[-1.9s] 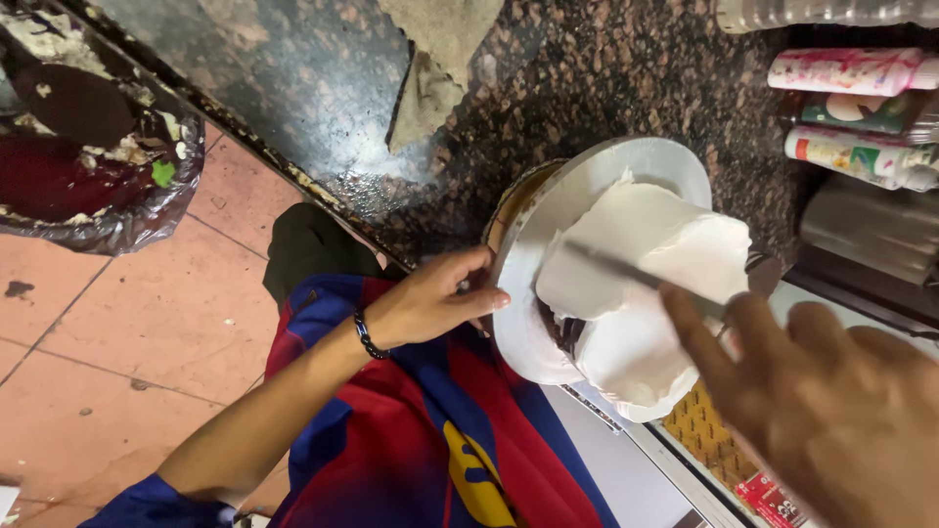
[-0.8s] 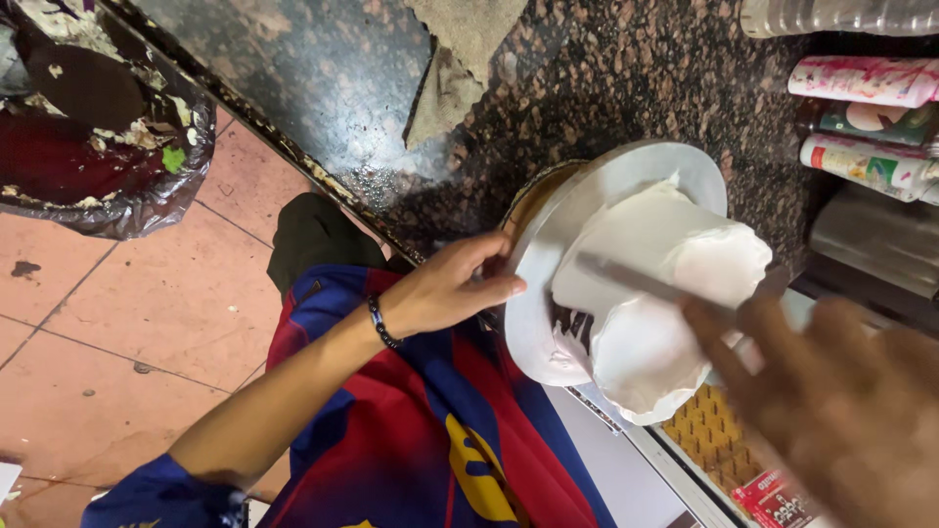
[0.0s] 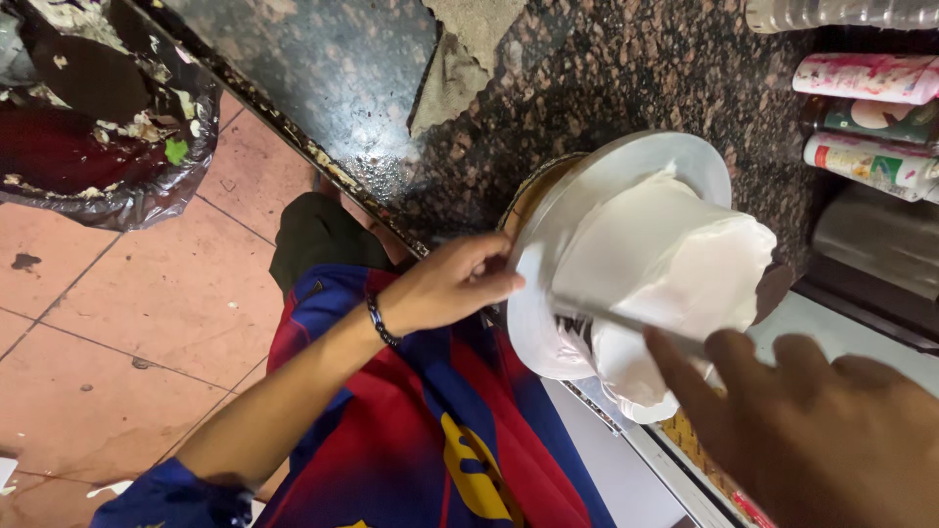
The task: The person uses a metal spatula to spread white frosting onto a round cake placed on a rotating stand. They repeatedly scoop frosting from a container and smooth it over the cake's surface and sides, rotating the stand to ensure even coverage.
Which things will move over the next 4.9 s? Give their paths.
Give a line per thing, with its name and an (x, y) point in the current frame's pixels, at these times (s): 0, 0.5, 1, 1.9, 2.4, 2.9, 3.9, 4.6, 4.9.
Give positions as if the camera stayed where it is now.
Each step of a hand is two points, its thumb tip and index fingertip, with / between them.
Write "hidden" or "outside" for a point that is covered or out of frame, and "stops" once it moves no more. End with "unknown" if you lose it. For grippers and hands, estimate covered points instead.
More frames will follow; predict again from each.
metal spatula: (668, 337) (837, 336) (637, 360) (583, 340) (594, 344) (592, 355) (700, 364) (719, 220) (689, 277)
round white frosted cake: (668, 282) (673, 270) (690, 153) (690, 153) (690, 153) (690, 153) (678, 195) (672, 283) (664, 265)
silver rotating cake stand: (619, 257) (610, 226) (617, 129) (617, 129) (617, 129) (617, 129) (623, 176) (635, 251) (624, 242)
white frosting tub: hidden (682, 367) (693, 325) (764, 393) (755, 394) (751, 383) (698, 391) stops
left hand: (518, 286)/(517, 276) (444, 225)/(468, 232) (596, 289)/(586, 274) (648, 310)/(656, 290) (649, 315)/(657, 294) (647, 311)/(655, 288) (495, 274)/(517, 261) (534, 264)/(533, 255) (533, 265)/(527, 257)
right hand: (747, 403)/(685, 344) (839, 366)/(845, 314) (625, 420)/(638, 388) (568, 382)/(584, 355) (594, 380)/(603, 351) (589, 396)/(602, 370) (703, 397)/(707, 357) (818, 286)/(733, 216) (757, 318)/(712, 255)

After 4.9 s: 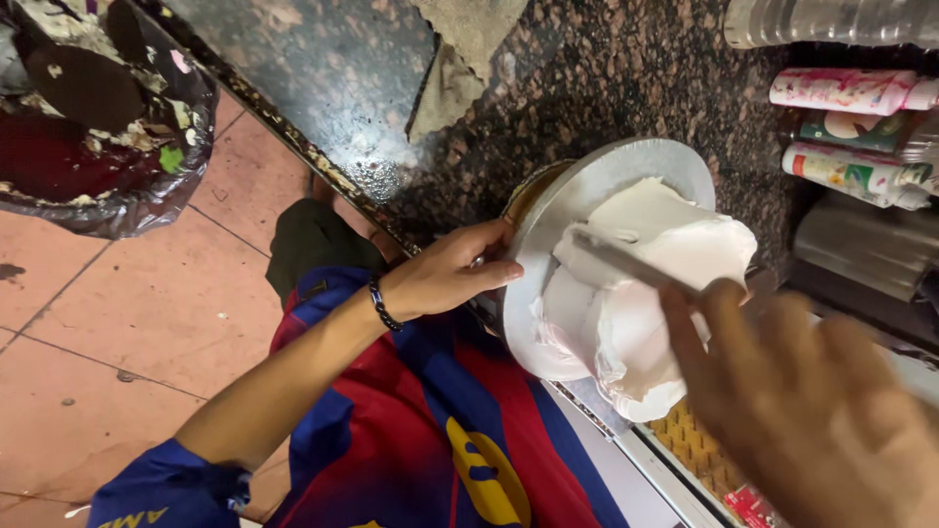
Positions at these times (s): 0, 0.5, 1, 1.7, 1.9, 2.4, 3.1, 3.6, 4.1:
metal spatula: (672, 286) (689, 290) (646, 299) (744, 231) (709, 275) (767, 209) (711, 279) (740, 232) (754, 190)
round white frosted cake: (648, 290) (671, 277) (649, 264) (655, 281) (662, 277) (660, 290) (661, 297) (669, 281) (665, 269)
silver rotating cake stand: (609, 260) (626, 245) (608, 239) (616, 245) (619, 246) (613, 253) (619, 267) (624, 250) (620, 235)
left hand: (519, 271)/(513, 261) (519, 287)/(514, 275) (532, 240)/(523, 230) (530, 269)/(521, 259) (518, 308)/(523, 289) (523, 358)/(537, 331) (544, 279)/(540, 263) (532, 305)/(535, 284) (529, 328)/(538, 305)
right hand: (737, 326)/(694, 264) (799, 356)/(704, 284) (734, 353)/(678, 295) (807, 296)/(750, 237) (808, 327)/(731, 261) (855, 270)/(788, 203) (788, 354)/(719, 289) (836, 305)/(758, 231) (867, 256)/(810, 208)

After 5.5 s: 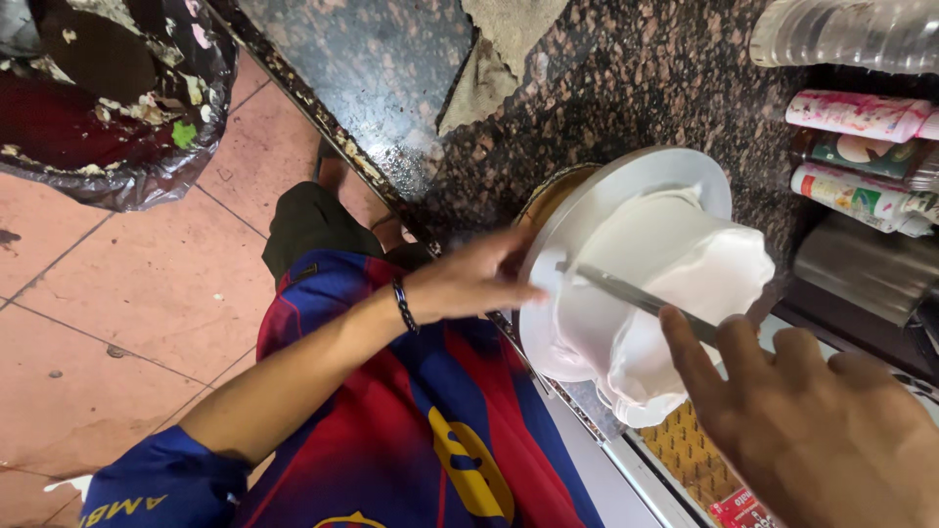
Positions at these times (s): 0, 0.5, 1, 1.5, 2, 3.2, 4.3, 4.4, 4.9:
metal spatula: (675, 314) (660, 322) (652, 327) (601, 326) (625, 307) hidden (602, 340) (602, 342) (589, 346)
round white frosted cake: (663, 296) (667, 269) (689, 169) (727, 108) (738, 152) (738, 152) (683, 243) (691, 245) (689, 255)
silver rotating cake stand: (624, 265) (625, 246) (662, 176) (702, 123) (703, 156) (703, 156) (662, 241) (667, 245) (670, 252)
grey wiping cloth: (496, 50) (496, 50) (496, 50) (496, 50) outside (549, 269) (637, 16) stops
left hand: (540, 300)/(548, 252) (530, 242)/(535, 211) (506, 187)/(512, 171) (524, 202)/(531, 188) outside (558, 239)/(541, 232) (516, 312)/(517, 276) (519, 305)/(522, 264) (539, 282)/(535, 247)
right hand: (752, 387)/(678, 312) (758, 415)/(680, 338) (620, 360)/(650, 339) (596, 340)/(605, 322) (612, 331)/(617, 294) (531, 340)/(594, 281) (593, 352)/(623, 323) (592, 353)/(622, 324) (579, 357)/(609, 328)

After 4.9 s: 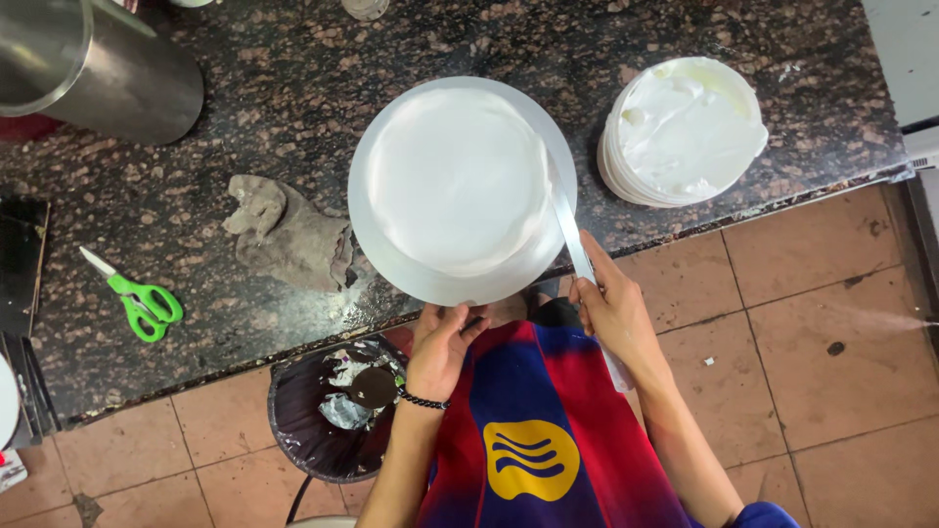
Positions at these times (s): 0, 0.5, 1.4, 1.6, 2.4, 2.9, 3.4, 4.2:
metal spatula: (582, 264) (577, 273) (669, 217) (668, 288) (668, 293) (616, 250) (598, 249) (577, 243)
left hand: (462, 307)/(460, 285) (448, 296)/(449, 281) (449, 308)/(447, 283) (441, 302)/(438, 279) (532, 340)/(531, 311) (603, 320)/(603, 267) (599, 311)/(608, 259) (595, 310)/(603, 285)
right hand: (583, 282)/(581, 230) (578, 290)/(581, 239) (666, 285)/(673, 234) (665, 360)/(673, 311) (659, 314)/(656, 305) (623, 288)/(619, 253) (611, 297)/(607, 258) (591, 275)/(588, 226)

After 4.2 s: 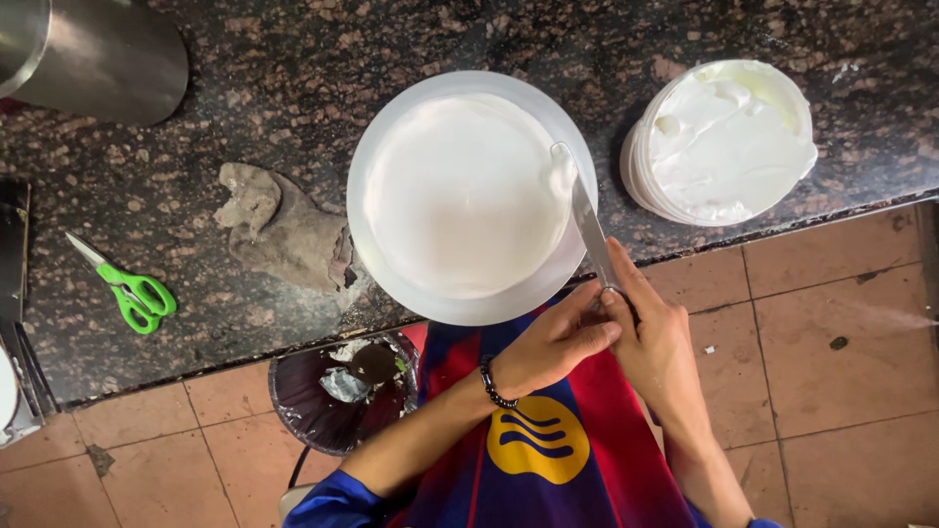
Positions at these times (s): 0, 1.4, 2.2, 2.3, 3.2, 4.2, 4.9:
metal spatula: (599, 257) (689, 266) (691, 288) (687, 302) (606, 265) (591, 260) (576, 262)
round white frosted cake: (467, 195) (471, 193) (440, 162) (438, 189) (486, 215) (488, 207) (498, 199)
silver rotating cake stand: (472, 198) (473, 198) (450, 169) (447, 194) (491, 209) (489, 205) (495, 200)
left hand: (612, 332)/(624, 301) (475, 313)/(500, 309) (435, 287)/(444, 278) (573, 359)/(571, 314) (641, 339)/(652, 297) (638, 331)/(643, 282) (630, 326)/(634, 280)
right hand: (611, 296)/(612, 240) (667, 336)/(688, 294) (690, 296)/(677, 300) (686, 317)/(673, 303) (645, 329)/(624, 275) (644, 317)/(606, 265) (633, 313)/(593, 266)

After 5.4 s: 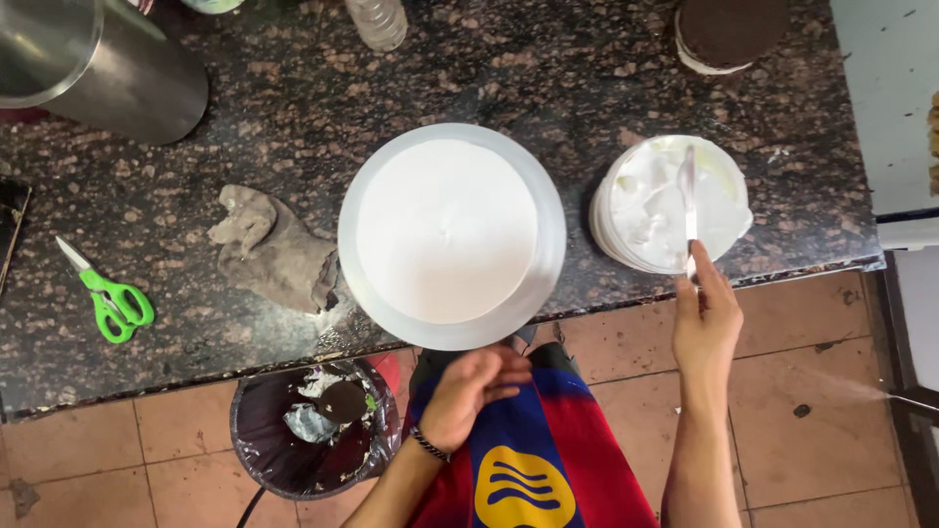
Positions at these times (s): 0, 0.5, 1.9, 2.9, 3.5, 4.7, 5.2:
metal spatula: (691, 235) (700, 335) (560, 324) (548, 331) (546, 335) (541, 346) (540, 343)
round white frosted cake: (448, 230) (422, 212) (458, 248) (456, 254) (453, 250) (448, 246) (444, 242)
silver rotating cake stand: (452, 236) (432, 221) (468, 238) (469, 241) (469, 238) stops
left hand: (493, 354)/(513, 351) (394, 322)/(404, 310) (580, 465)/(592, 449) (568, 467)/(579, 450) stops
right hand: (684, 278)/(698, 238) (694, 390)/(705, 352) (555, 338)/(561, 281) (543, 340)/(551, 291) (547, 341)/(550, 293) (540, 347)/(544, 305) (540, 342)/(540, 302)

